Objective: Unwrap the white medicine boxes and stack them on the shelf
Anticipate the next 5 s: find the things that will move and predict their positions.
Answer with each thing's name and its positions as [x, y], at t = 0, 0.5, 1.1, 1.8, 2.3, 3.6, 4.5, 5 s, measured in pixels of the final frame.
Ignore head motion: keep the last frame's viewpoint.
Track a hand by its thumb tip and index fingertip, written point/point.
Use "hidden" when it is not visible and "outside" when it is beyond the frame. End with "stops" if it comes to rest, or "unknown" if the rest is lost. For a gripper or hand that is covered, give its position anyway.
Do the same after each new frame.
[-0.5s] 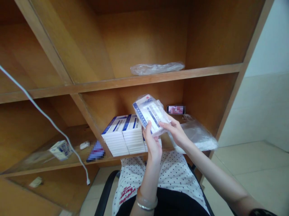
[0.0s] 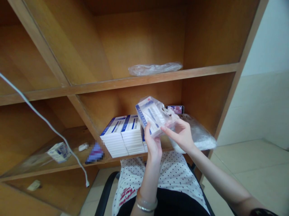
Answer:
small stack of white and blue medicine boxes: [152, 116] [153, 115] [153, 113] [160, 115] [158, 121] [155, 124] [151, 125] [151, 126]
clear plastic bag: [156, 116] [157, 121] [160, 118] [164, 119] [160, 125] [113, 120] [112, 118] [111, 117]
right hand: [162, 128]/[166, 129] [163, 141]/[172, 155] [170, 134]/[165, 134] [169, 116]/[163, 114] [169, 117]/[165, 117] [161, 117]/[157, 122] [158, 131]/[153, 130] [154, 140]/[150, 126]

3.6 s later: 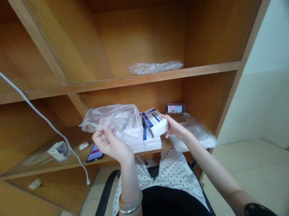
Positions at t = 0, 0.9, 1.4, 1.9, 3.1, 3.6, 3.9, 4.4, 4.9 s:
clear plastic bag: [113, 119] [112, 117] [111, 115] [104, 118] [104, 118] [111, 114] [140, 115] [138, 123] [137, 124]
left hand: [106, 129]/[106, 129] [110, 126]/[109, 127] [110, 124]/[109, 124] [99, 126]/[97, 129] [93, 129]/[93, 133] [101, 125]/[103, 124] [117, 121]/[118, 120] [118, 124]/[114, 127] [130, 119]/[120, 119]
right hand: [161, 115]/[158, 121] [158, 130]/[154, 129] [154, 139]/[150, 124] [149, 138]/[148, 121] [147, 134]/[154, 114] [150, 130]/[156, 114] unknown

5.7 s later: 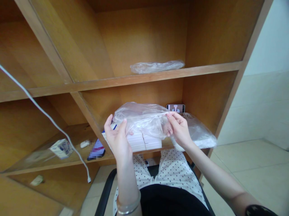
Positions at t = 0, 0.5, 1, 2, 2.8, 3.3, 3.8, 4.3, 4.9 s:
clear plastic bag: [142, 119] [144, 118] [140, 124] [150, 125] [150, 140] [153, 147] [154, 149] [153, 154] [161, 155]
left hand: [126, 119]/[113, 115] [140, 124]/[128, 110] [116, 123]/[112, 120] [141, 149]/[143, 131] [137, 129]/[132, 120] [143, 132]/[141, 119] [141, 132]/[136, 135] [142, 136]/[136, 139] [141, 132]/[133, 140]
right hand: [168, 115]/[165, 117] [167, 116]/[162, 122] [159, 158]/[160, 155] [164, 129]/[165, 133] [169, 148]/[170, 147] [171, 150]/[171, 151] [170, 129]/[171, 133] [178, 128]/[174, 127] [194, 122]/[198, 124]

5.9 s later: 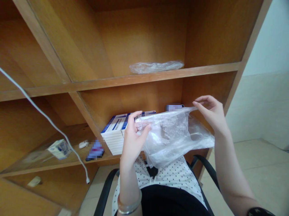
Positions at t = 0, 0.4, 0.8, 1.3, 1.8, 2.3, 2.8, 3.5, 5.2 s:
clear plastic bag: [168, 136] [185, 124] [200, 122] [198, 132] [195, 127] [190, 131] stops
left hand: [150, 125]/[142, 113] [187, 122]/[190, 103] [168, 127]/[173, 125] [179, 128]/[182, 126] [193, 140]/[197, 138] [189, 143]/[186, 141] [188, 130]/[181, 125] [189, 135]/[177, 127] [190, 136]/[176, 127]
right hand: [196, 104]/[196, 102] [196, 113]/[194, 102] [216, 121]/[220, 117] [218, 129]/[216, 132] [220, 129]/[220, 133] [212, 135]/[207, 136] [194, 125]/[194, 121] [194, 122]/[195, 115] [168, 118]/[170, 117]

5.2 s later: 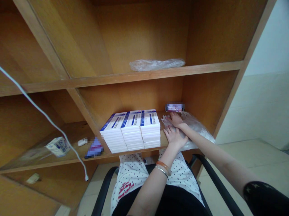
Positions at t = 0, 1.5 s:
left hand: [189, 135]/[176, 127] [191, 134]/[188, 126]
right hand: [167, 117]/[170, 116] [184, 113]/[182, 113]

